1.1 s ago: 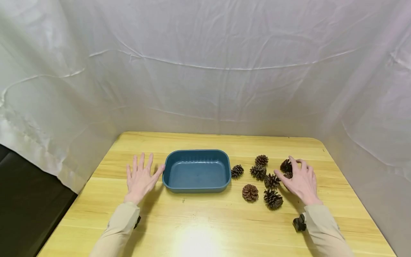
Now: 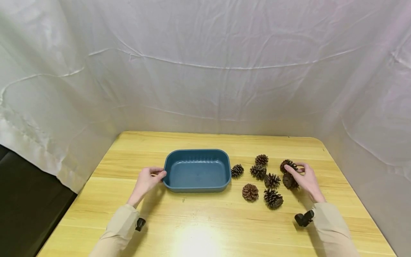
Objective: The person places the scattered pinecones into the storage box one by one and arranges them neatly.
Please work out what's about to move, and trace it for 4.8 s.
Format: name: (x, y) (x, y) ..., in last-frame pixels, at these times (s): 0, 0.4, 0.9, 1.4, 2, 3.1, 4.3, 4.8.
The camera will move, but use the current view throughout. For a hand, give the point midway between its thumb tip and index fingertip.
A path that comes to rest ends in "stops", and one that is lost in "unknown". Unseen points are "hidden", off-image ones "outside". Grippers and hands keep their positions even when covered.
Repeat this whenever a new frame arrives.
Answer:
teal plastic storage box: (197, 171) (197, 171) (198, 175) (198, 178) stops
brown pinecone: (290, 181) (290, 181) (290, 181) (290, 181) (289, 182) (288, 169) (259, 160) (246, 158)
left hand: (166, 172) (166, 175) (166, 178) stops
right hand: (292, 164) (296, 166) (297, 172) (294, 178) (295, 179) (291, 168) (261, 157) (247, 153)

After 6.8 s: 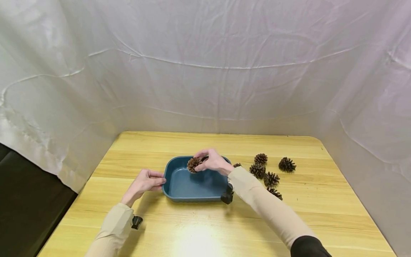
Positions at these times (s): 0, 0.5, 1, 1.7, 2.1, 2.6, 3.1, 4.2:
brown pinecone: (195, 166) (188, 168) (184, 169) (182, 171) stops
right hand: (195, 164) (189, 167) (185, 168) (184, 171) (185, 170) (185, 171) (185, 170) (190, 167)

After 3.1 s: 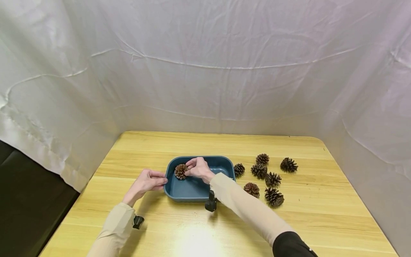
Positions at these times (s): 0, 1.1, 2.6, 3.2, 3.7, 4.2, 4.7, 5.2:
right hand: (187, 170) (191, 167) (298, 157) (296, 159) (294, 162) (294, 163) (291, 161) (292, 160)

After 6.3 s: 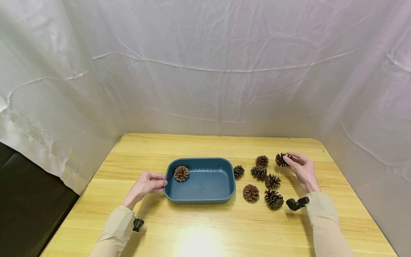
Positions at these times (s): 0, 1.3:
dark brown pinecone: (283, 160) (260, 152)
right hand: (286, 156) (264, 148)

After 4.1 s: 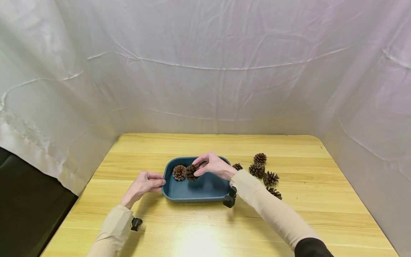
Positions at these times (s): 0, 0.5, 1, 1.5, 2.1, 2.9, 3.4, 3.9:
dark brown pinecone: (192, 173) (186, 178) (183, 183) (182, 186) (175, 188) stops
right hand: (194, 170) (189, 175) (186, 179) (184, 182) (183, 183) (183, 183) (187, 179) (204, 173)

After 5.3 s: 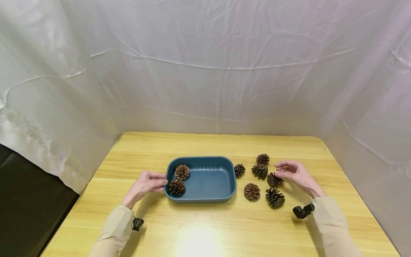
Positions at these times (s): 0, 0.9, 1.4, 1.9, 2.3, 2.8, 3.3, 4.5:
dark brown pinecone: (275, 180) (274, 181) (274, 181) (275, 180) (276, 178) (277, 175) (277, 172) (263, 163)
right hand: (277, 172) (275, 175) (275, 176) (277, 176) (277, 176) (279, 173) (282, 169) (269, 160)

